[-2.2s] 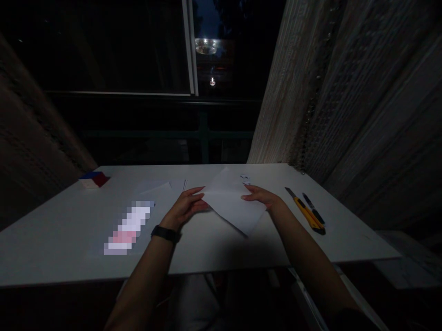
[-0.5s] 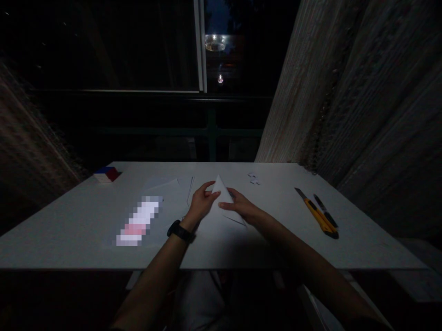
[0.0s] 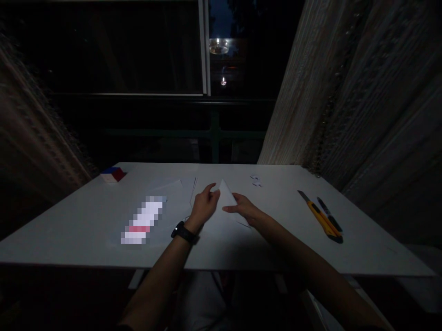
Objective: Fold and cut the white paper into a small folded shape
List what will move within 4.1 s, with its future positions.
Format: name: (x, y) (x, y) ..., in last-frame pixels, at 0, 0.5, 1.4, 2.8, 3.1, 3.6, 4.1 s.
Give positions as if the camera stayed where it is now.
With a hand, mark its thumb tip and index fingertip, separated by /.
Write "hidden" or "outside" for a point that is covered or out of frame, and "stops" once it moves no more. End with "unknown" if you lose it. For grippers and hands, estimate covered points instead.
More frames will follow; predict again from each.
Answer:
white folded paper: (227, 211) (227, 216) (226, 217) (229, 216) (231, 209) (235, 208) (240, 213)
left hand: (219, 193)/(216, 184) (196, 213)/(194, 217) (195, 213)/(192, 215) (186, 225)/(185, 229) (218, 195)/(220, 202) (229, 195)/(229, 189) (233, 199)/(234, 195)
right hand: (224, 211)/(224, 198) (226, 209)/(225, 199) (226, 210)/(225, 199) (227, 210)/(224, 198) (229, 206)/(227, 194) (232, 200)/(233, 191) (235, 193)/(238, 185)

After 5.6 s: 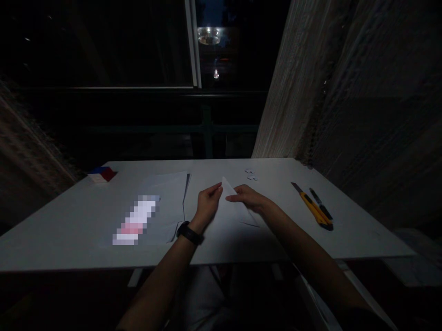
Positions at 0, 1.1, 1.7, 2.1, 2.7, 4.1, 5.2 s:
left hand: (223, 189)/(222, 184) (226, 192)/(231, 187) (227, 192)/(228, 186) stops
right hand: (228, 200)/(227, 201) (231, 184)/(231, 187) (232, 185)/(231, 188) (230, 188)/(229, 191) (232, 185)/(230, 187) (232, 182)/(234, 185) (232, 180)/(234, 183)

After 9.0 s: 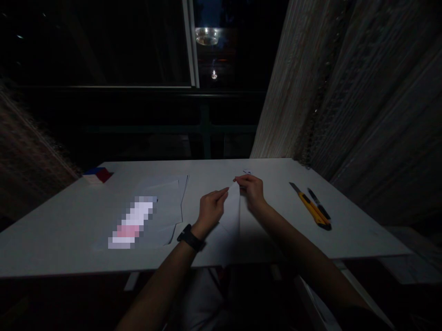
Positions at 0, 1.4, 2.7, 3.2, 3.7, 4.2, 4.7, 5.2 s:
left hand: (227, 194)/(231, 189) (224, 192)/(227, 186) (224, 193)/(226, 188) (227, 196)/(229, 190) (226, 195)/(228, 190) (221, 192)/(223, 186) stops
right hand: (236, 180)/(238, 181) (232, 180)/(234, 187) (230, 184)/(235, 184) (234, 180)/(239, 184) (235, 177)/(239, 186) (228, 185)/(231, 191) stops

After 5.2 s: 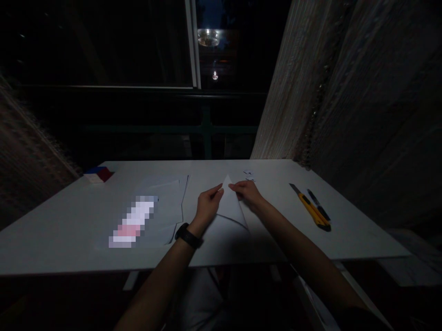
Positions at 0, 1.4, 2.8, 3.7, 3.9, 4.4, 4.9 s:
white folded paper: (229, 208) (226, 205) (233, 200) (231, 204) (229, 208) (227, 203) (229, 192)
left hand: (223, 191)/(223, 185) (218, 189)/(219, 182) (224, 191)/(222, 196) (219, 187)/(220, 193) (217, 184)/(220, 190) (208, 179)/(222, 183) (218, 188)/(218, 185)
right hand: (229, 185)/(233, 193) (226, 190)/(230, 197) (233, 189)/(238, 196) (230, 192)/(235, 199) (226, 197)/(231, 203) (226, 193)/(230, 200) (234, 180)/(237, 189)

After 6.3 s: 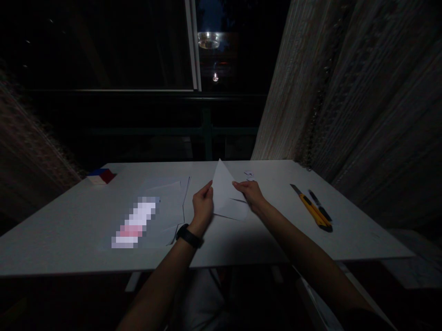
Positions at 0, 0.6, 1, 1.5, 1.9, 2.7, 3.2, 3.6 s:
white folded paper: (227, 193) (225, 193) (225, 195) (229, 209) (228, 209) (225, 206) (226, 210) (226, 211)
left hand: (213, 189)/(212, 181) (209, 189)/(208, 181) (209, 188)/(207, 181) (215, 186)/(220, 189) (212, 185)/(219, 187) (214, 186)/(221, 189) (220, 190)/(222, 192) (217, 189)/(218, 191)
right hand: (233, 184)/(235, 192) (232, 187)/(238, 194) (232, 187)/(238, 195) (234, 199)/(241, 203) (236, 198)/(244, 201) (243, 182)/(243, 191) (226, 200)/(228, 202) (230, 201)/(229, 202)

